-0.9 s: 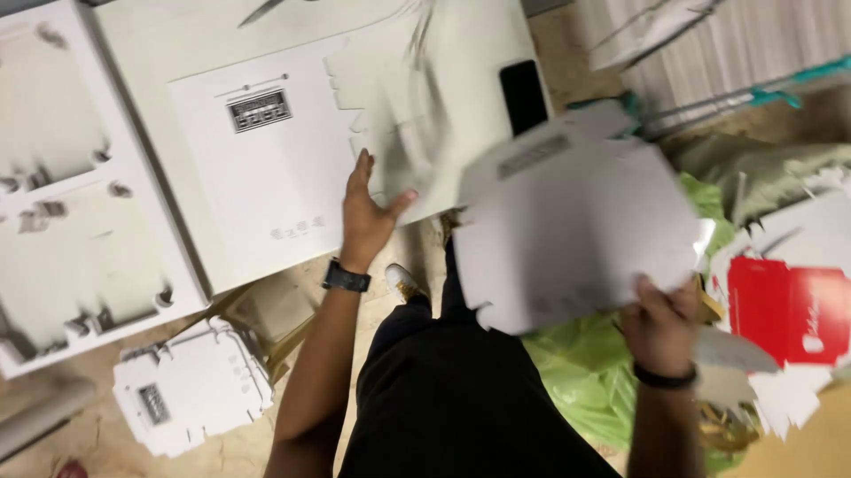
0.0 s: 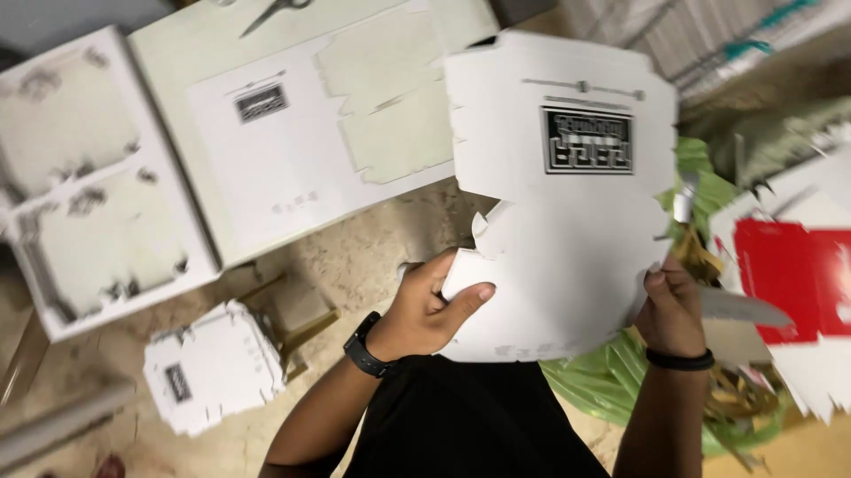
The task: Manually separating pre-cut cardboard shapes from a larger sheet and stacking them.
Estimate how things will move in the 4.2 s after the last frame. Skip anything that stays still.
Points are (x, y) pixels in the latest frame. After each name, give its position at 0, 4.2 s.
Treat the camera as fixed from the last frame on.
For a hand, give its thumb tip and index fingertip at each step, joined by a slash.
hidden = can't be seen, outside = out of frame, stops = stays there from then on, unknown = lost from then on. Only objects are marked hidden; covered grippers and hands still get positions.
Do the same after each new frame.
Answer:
left hand: (488, 289)/(496, 262) (287, 217)/(298, 208)
right hand: (656, 273)/(636, 244) (358, 197)/(365, 199)

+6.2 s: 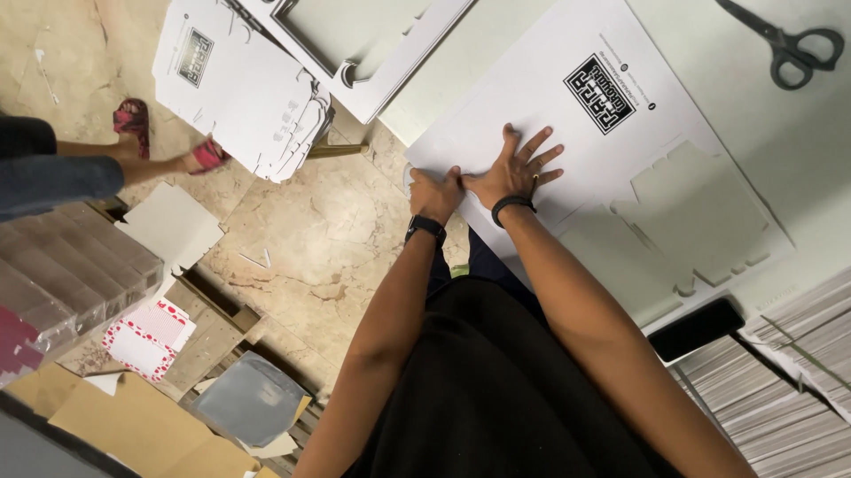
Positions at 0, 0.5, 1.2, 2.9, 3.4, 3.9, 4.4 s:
large white pre-cut cardboard sheet with logo: (601, 197) (604, 192) (607, 189) (571, 175) (589, 201) (604, 195) (570, 203)
left hand: (457, 168)/(425, 175) (466, 172)/(439, 175) (448, 175)/(418, 159) (415, 162)/(415, 157) (433, 155)/(409, 157) (436, 167)/(421, 161) (416, 158)/(410, 127)
right hand: (454, 174)/(511, 129) (459, 173)/(508, 130) (438, 151)/(500, 130) (444, 158)/(495, 126) (428, 171)/(498, 128) (433, 183)/(503, 129) (510, 251)/(513, 266)

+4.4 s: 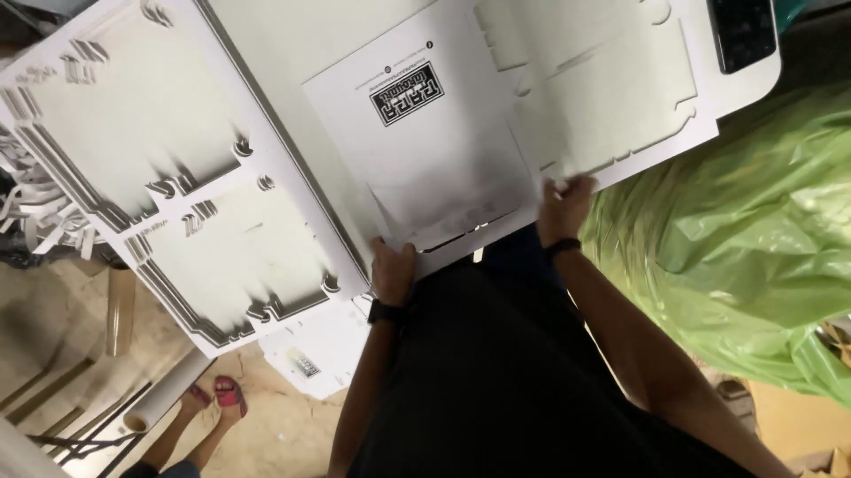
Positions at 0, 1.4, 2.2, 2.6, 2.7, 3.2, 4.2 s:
large white pre-cut cardboard sheet with logo: (512, 106) (508, 101) (510, 97) (487, 108) (491, 106) (490, 108) (484, 110)
left hand: (411, 242)/(387, 234) (512, 193)/(496, 121) (470, 161)/(471, 113) (416, 117)/(388, 92) (414, 121)/(383, 91) (405, 124)/(369, 94) (420, 124)/(381, 84)
right hand: (542, 179)/(560, 181) (518, 188)/(523, 199) (521, 201)/(537, 221) (451, 74)/(481, 35) (457, 69)/(485, 30) (468, 46)/(488, 32) (448, 62)/(460, 52)

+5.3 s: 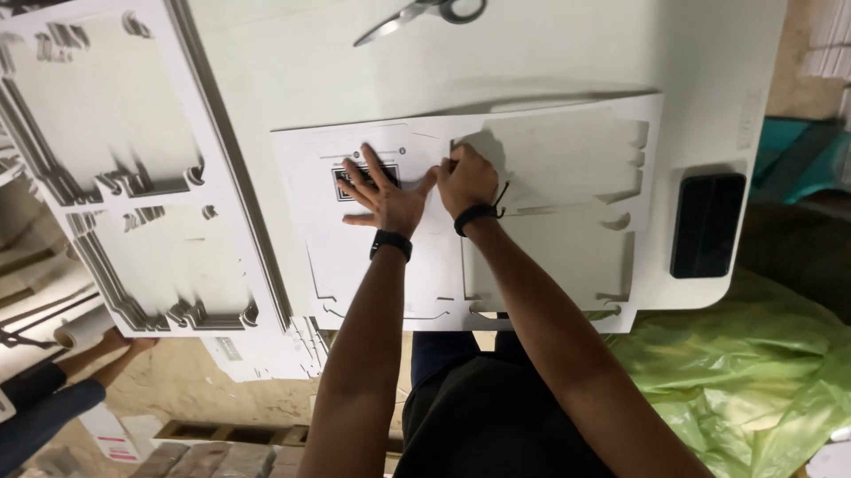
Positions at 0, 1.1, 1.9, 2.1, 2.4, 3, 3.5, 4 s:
left hand: (438, 170)/(362, 147) (436, 184)/(386, 142) (445, 214)/(400, 161) (445, 215)/(400, 162) (449, 216)/(402, 160) (456, 225)/(403, 160) (447, 228)/(396, 163) (456, 227)/(402, 164)
right hand: (444, 163)/(452, 162) (436, 169)/(440, 157) (450, 179)/(446, 201) (455, 169)/(452, 196) (445, 185)/(451, 200) (467, 213)/(482, 207) (450, 212)/(467, 211) (456, 214)/(478, 226)

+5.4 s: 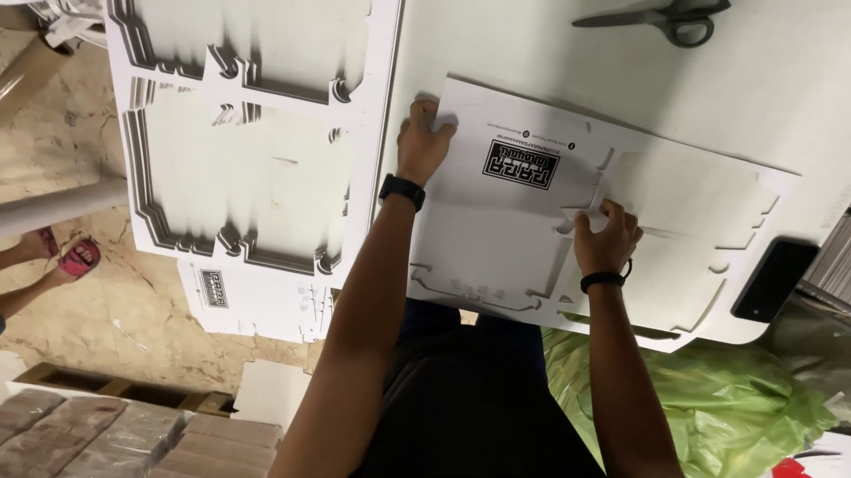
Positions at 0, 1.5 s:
left hand: (452, 123)/(433, 107) (430, 183)/(437, 141)
right hand: (581, 218)/(600, 208) (456, 176)/(457, 203)

